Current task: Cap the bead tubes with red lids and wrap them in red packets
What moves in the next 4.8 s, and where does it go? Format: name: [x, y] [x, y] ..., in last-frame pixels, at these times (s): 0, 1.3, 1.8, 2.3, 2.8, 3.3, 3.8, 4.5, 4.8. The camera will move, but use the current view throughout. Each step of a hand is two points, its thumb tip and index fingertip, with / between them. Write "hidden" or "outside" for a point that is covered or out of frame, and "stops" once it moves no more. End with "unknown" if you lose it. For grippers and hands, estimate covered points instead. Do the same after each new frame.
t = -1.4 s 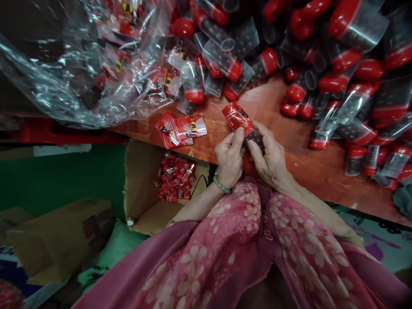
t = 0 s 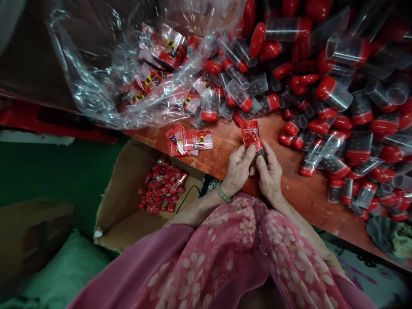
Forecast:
clear bead tube with red cap: [258, 151] [250, 151] [248, 147] [254, 147] [258, 157] [265, 163] [267, 160] [270, 153] [268, 157]
red printed packet sleeve: [252, 137] [238, 142] [239, 139] [247, 132] [245, 140] [255, 145] [257, 143] [265, 137] [259, 141]
left hand: [256, 145]/[258, 152] [241, 135]/[246, 140] [244, 138]/[249, 147] [255, 141]/[252, 153] [258, 151]/[254, 151] [265, 157]/[265, 155] [267, 155]/[267, 150] [271, 154]/[268, 151] [272, 152]/[267, 153]
right hand: [258, 158]/[259, 140] [249, 160]/[248, 143] [253, 158]/[250, 140] [255, 154]/[258, 136] [251, 161]/[258, 143] [260, 164]/[262, 162] [259, 161]/[264, 159] [270, 158]/[265, 157] [266, 158]/[265, 159]

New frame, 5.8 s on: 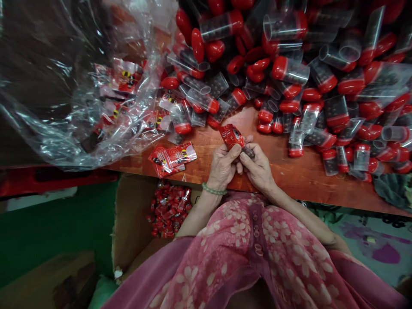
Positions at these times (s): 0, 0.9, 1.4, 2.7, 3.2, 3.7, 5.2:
clear bead tube with red cap: [245, 149] [249, 145] [248, 151] [255, 146] [256, 143] [254, 142] [252, 142]
red printed packet sleeve: [232, 137] [238, 130] [232, 137] [240, 134] [244, 128] [243, 127] [239, 129]
left hand: [243, 144]/[245, 143] [247, 139]/[247, 142] [247, 144]/[243, 143] [256, 147]/[252, 147] [256, 140]/[253, 145] [257, 138]/[248, 144] [255, 138]/[255, 141]
right hand: [241, 154]/[244, 153] [245, 150]/[245, 151] [241, 157]/[245, 150] [254, 151]/[251, 153] [255, 146]/[249, 150] stops

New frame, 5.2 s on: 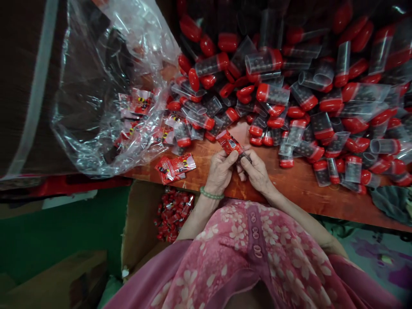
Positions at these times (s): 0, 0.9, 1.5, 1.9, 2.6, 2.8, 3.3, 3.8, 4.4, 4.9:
clear bead tube with red cap: [241, 155] [242, 157] [239, 158] [236, 158] [235, 158] [235, 158] [234, 157] [234, 156] [230, 154] [225, 154]
red printed packet sleeve: [230, 144] [231, 146] [229, 144] [224, 147] [223, 149] [223, 151] [221, 148] [222, 146] [220, 143] [214, 146]
left hand: [240, 153]/[245, 155] [236, 154]/[236, 151] [236, 153]/[228, 159] [233, 153]/[236, 150] [223, 145]/[231, 145] [226, 142]/[229, 146] [225, 147]/[232, 148] [233, 154]/[234, 152] [228, 153]/[236, 152] [218, 145]/[226, 146]
right hand: [242, 158]/[241, 163] [240, 161]/[238, 162] [237, 161]/[239, 165] [234, 164]/[235, 166] [234, 162]/[236, 166] [234, 161]/[235, 165] [235, 160]/[234, 163] [232, 163]/[235, 165] [232, 153]/[233, 161] [226, 160]/[227, 157]

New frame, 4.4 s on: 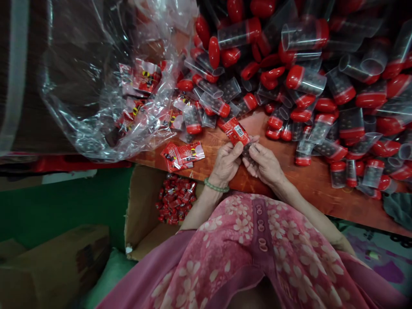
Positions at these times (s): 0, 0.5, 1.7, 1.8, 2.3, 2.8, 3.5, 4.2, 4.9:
clear bead tube with red cap: [246, 146] [240, 145] [239, 141] [239, 141] [237, 145] [238, 145] [238, 144] [238, 141] [240, 144]
red printed packet sleeve: [236, 133] [229, 135] [228, 137] [229, 137] [228, 137] [229, 135] [231, 135] [234, 137] [238, 143]
left hand: [247, 145]/[252, 144] [235, 135]/[241, 137] [246, 143]/[250, 142] [247, 140]/[250, 141] [236, 133]/[245, 143] [237, 133]/[242, 146] [239, 135]/[244, 142] [244, 143]/[242, 143] [246, 150]/[247, 148]
right hand: [250, 146]/[246, 153] [243, 152]/[240, 149] [243, 149]/[247, 146] [243, 149]/[250, 143] [241, 154]/[248, 150] [240, 157]/[241, 147] [240, 156]/[245, 143] [244, 154]/[248, 142] [243, 157]/[251, 148]

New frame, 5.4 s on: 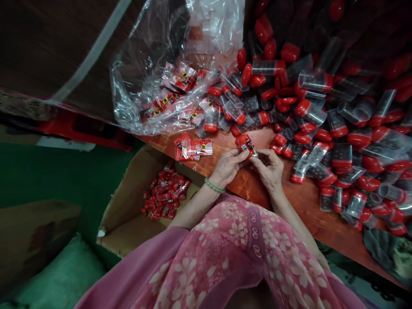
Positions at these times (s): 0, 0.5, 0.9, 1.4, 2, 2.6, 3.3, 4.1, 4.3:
clear bead tube with red cap: [247, 147] [247, 146] [246, 146] [249, 149] [245, 149] [251, 163] [192, 185] hidden hidden
red printed packet sleeve: [246, 146] [247, 146] [246, 146] [249, 149] [245, 150] [251, 165] [193, 186] hidden hidden
left hand: [251, 152]/[251, 152] [249, 149]/[249, 151] [249, 148]/[249, 150] [251, 152]/[252, 155] [249, 153]/[250, 154] [256, 164]/[254, 168] [199, 198]/[200, 186] [243, 185]/[233, 195] [302, 204]/[282, 207]
right hand: [249, 158]/[254, 155] [249, 161]/[251, 165] [251, 160]/[249, 162] [251, 162]/[249, 159] [251, 169]/[244, 168] [250, 156]/[249, 148] [249, 166]/[246, 159] [301, 193]/[298, 199] [375, 226]/[363, 219]

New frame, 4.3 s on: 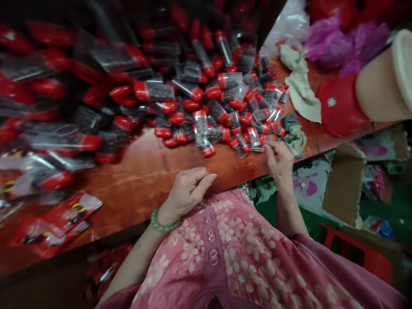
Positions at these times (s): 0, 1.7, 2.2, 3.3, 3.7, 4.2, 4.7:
red printed packet sleeve: [77, 210] [77, 210] [82, 207] [83, 213] [82, 212] [87, 218] [104, 225]
clear bead tube with red cap: hidden hidden hidden [142, 164] [141, 168] [142, 178] [131, 203]
left hand: [214, 175]/[205, 189] [114, 211]/[99, 203] [93, 215]/[102, 206] [95, 213]/[102, 206] [99, 213]/[108, 206] [100, 213]/[98, 216] [123, 219]/[116, 217]

